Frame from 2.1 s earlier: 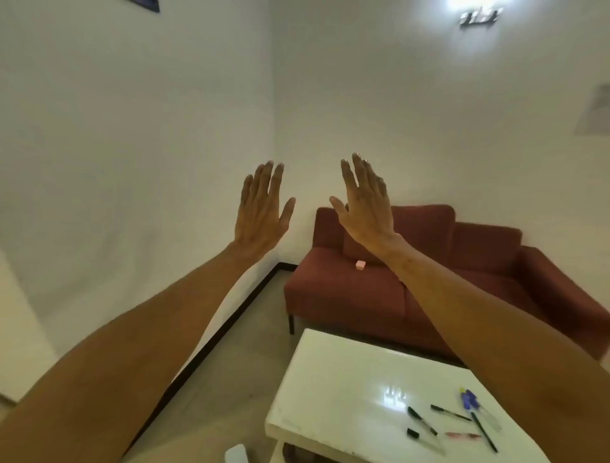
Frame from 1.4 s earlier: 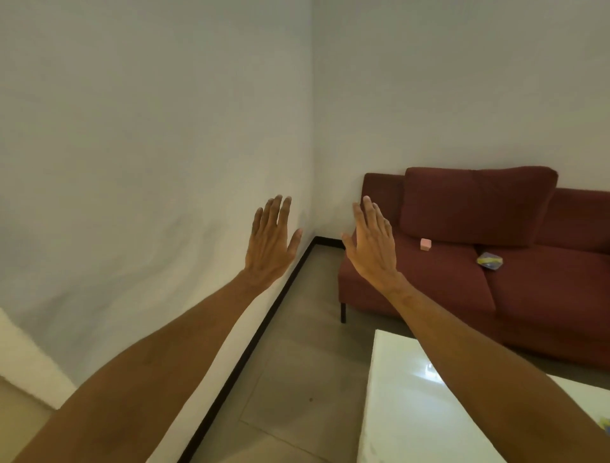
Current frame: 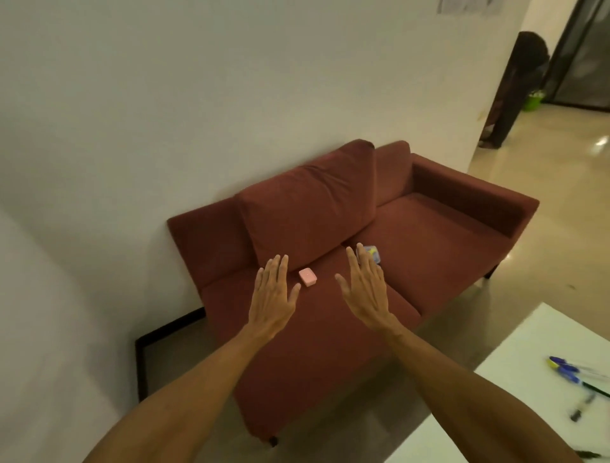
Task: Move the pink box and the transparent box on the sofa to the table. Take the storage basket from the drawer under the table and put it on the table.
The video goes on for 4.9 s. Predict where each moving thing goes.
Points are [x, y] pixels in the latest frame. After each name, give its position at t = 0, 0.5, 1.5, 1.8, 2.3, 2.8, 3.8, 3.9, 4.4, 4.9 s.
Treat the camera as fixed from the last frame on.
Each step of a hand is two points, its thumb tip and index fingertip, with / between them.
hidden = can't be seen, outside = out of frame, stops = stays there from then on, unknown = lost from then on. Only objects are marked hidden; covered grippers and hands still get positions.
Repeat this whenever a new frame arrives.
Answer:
small pink box: [308, 277] [308, 277] [307, 273] [329, 259] [396, 278] [479, 361] [516, 378] stops
transparent box with blue-grey lid: [371, 255] [371, 255] [366, 251] [371, 246] [436, 284] [534, 420] [544, 428] stops
left hand: [298, 283]/[283, 255] [321, 243]/[311, 229] [317, 274]/[310, 264] [338, 259]/[333, 247] [401, 282]/[406, 265] [491, 365]/[500, 353] [530, 396]/[541, 371] [534, 402]/[555, 383] outside outside
right hand: [338, 275]/[351, 249] [360, 240]/[372, 224] [356, 262]/[363, 245] [360, 252]/[370, 242] [415, 280]/[441, 275] [502, 397]/[547, 411] [529, 408]/[577, 428] [542, 416]/[588, 437] outside outside

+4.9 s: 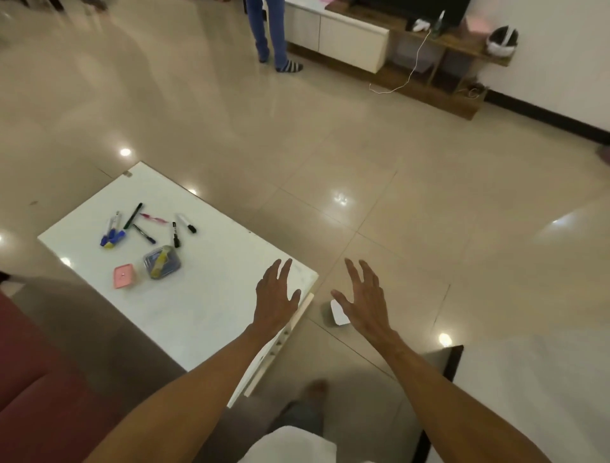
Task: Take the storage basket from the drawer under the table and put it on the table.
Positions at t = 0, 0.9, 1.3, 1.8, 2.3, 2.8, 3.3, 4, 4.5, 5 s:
grey perforated storage basket: hidden hidden hidden [273, 233] [273, 233] [275, 268] [282, 242] [273, 180] [240, 233] [223, 278]
pink compartmented pen holder: hidden hidden hidden hidden hidden hidden [291, 261] [285, 200] [253, 252] [236, 294]
left hand: [298, 290]/[288, 260] [327, 207]/[304, 203] [326, 194]/[306, 197] [308, 188]/[293, 199] [293, 240]/[292, 254] [296, 291]/[299, 293] [310, 258]/[310, 265] [310, 194]/[305, 197] [280, 242]/[279, 253] [265, 286]/[264, 298]
right hand: [332, 288]/[349, 260] [347, 162]/[335, 149] [321, 153]/[305, 148] [285, 163]/[269, 168] [263, 230]/[254, 233] [252, 264]/[249, 265] [268, 230]/[264, 232] [256, 167]/[252, 171] [224, 209]/[217, 213] [208, 245]/[201, 250]

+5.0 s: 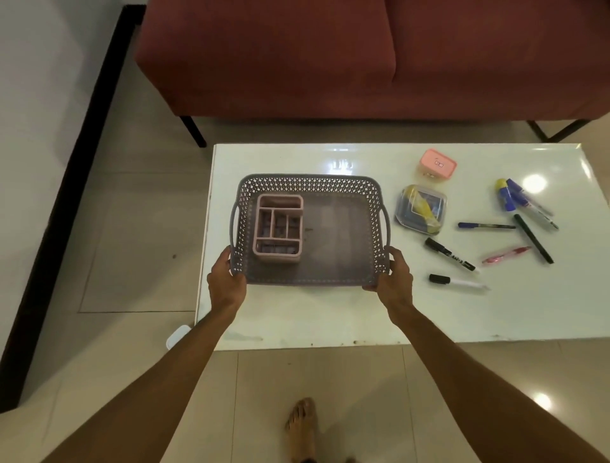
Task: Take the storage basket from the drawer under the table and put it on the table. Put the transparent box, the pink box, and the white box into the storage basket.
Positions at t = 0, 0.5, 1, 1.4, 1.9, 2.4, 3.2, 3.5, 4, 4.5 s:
transparent box with blue-grey lid: [420, 209] [420, 209] [420, 209] [420, 209] [430, 200] [367, 220] [347, 252] [348, 254] [350, 259] [350, 259]
left hand: [247, 264]/[237, 248] [246, 277]/[228, 258] [387, 242]/[391, 225] [431, 190]/[412, 183] [419, 169]/[415, 180] [346, 211]/[347, 208] [330, 272]/[336, 246] [336, 271]/[342, 247] [385, 187]/[398, 173] [395, 170]/[406, 153]
right hand: [376, 259]/[382, 248] [382, 268]/[392, 258] [466, 243]/[470, 235] [463, 207]/[465, 205] [464, 183]/[458, 184] [397, 199]/[403, 200] [361, 266]/[360, 251] [357, 268]/[358, 246] [433, 186]/[439, 170] [429, 178]/[434, 151]

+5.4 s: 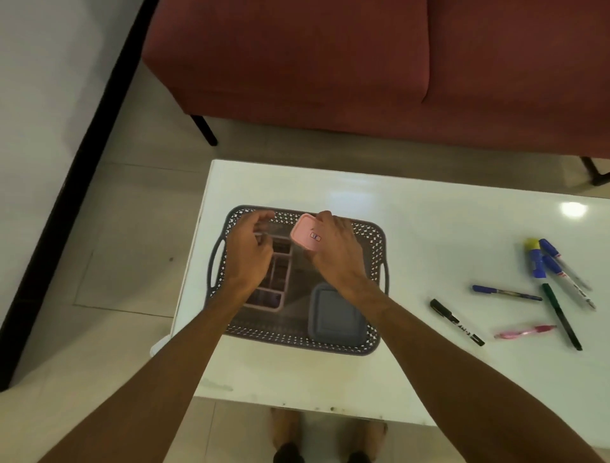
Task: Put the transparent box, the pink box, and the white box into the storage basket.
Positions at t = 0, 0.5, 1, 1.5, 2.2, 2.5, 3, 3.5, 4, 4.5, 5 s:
small pink box: [308, 232] [284, 234] [264, 231] stops
pink compartmented pen holder: [273, 274] [273, 274] [273, 274] [252, 285] [244, 288] stops
white-lidded box: [159, 347] [159, 347] [159, 347] [159, 347] [159, 347] [159, 347] [159, 347] [157, 356] [116, 363] [178, 311] [327, 249]
left hand: [264, 236]/[270, 212] [240, 237]/[245, 219] [231, 239]/[234, 222] [227, 249]/[234, 233] [223, 288]/[233, 268] [183, 326]/[192, 302] [68, 408]/[78, 377] [112, 376]/[118, 358] [90, 383]/[95, 363] [125, 359]/[136, 323] [287, 281]/[300, 261]
right hand: [309, 254]/[318, 221] [299, 256]/[290, 227] [289, 248]/[282, 228] [269, 262]/[268, 247] [271, 279]/[283, 255] [226, 310]/[233, 284] [105, 393]/[105, 368] [143, 380]/[169, 342] [87, 386]/[128, 344] [161, 366]/[194, 283] [344, 285]/[334, 226]

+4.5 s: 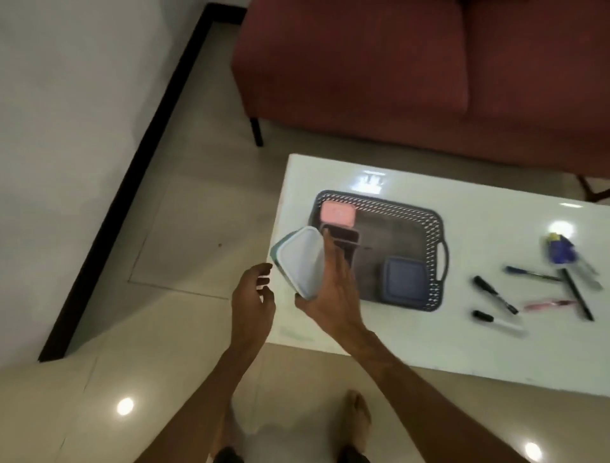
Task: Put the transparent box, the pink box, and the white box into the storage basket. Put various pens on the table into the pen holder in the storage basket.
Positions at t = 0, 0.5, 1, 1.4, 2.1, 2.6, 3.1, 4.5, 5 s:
white-lidded box: [301, 261] [396, 228] [393, 232] [400, 232] stops
blue-capped white marker: [581, 272] [581, 272] [581, 272] [581, 272] [581, 272] [581, 272] [569, 264] [335, 240] [312, 261]
blue-capped white marker: [579, 256] [579, 256] [579, 256] [579, 256] [579, 256] [579, 256] [574, 249] [371, 235] [345, 272]
left hand: [260, 295]/[269, 268] [378, 246]/[388, 230] [373, 239]/[382, 225] [378, 240]/[388, 226] [518, 261]/[538, 250] [596, 260]/[583, 261] [583, 254]/[563, 246] [345, 240]/[337, 232] [323, 269]/[317, 259]
right hand: [292, 300]/[326, 235] [412, 256]/[407, 208] [407, 255]/[399, 208] [417, 257]/[418, 207] [589, 292]/[601, 273] outside [588, 264]/[583, 259] [364, 246]/[365, 228] [339, 280]/[342, 270]

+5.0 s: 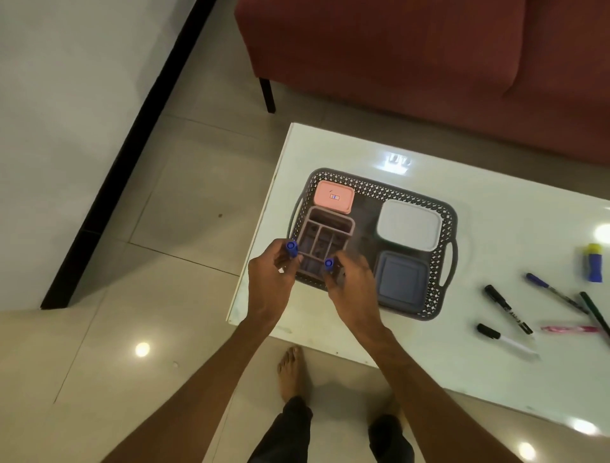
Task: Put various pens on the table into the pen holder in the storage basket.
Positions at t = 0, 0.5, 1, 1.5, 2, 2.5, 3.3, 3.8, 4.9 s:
blue-capped white marker: [292, 250] [298, 263] [304, 264] [304, 264] [304, 264] [304, 264] [304, 264] [304, 264] hidden
blue-capped white marker: [330, 265] [330, 279] stops
black-capped plain white marker: [506, 341] [506, 341] [506, 341] [485, 335] [483, 332] [437, 249] [313, 198] [315, 213] [315, 213]
black-capped marker with printed label: [509, 309] [509, 309] [509, 309] [514, 310] [516, 296] [504, 245] [352, 211] [343, 215] hidden
left hand: [302, 260]/[297, 248] [310, 269]/[297, 247] [493, 298]/[485, 274] [513, 324]/[491, 343] [511, 326]/[508, 332] [480, 241]/[474, 241] [322, 204]/[321, 195] [323, 211]/[308, 190] [589, 314]/[592, 307]
right hand: [322, 274]/[328, 263] [326, 287]/[336, 257] [484, 304]/[501, 281] [536, 328]/[538, 310] [527, 313]/[527, 302] [504, 258]/[510, 237] [347, 223]/[348, 206] [359, 242]/[362, 210] outside

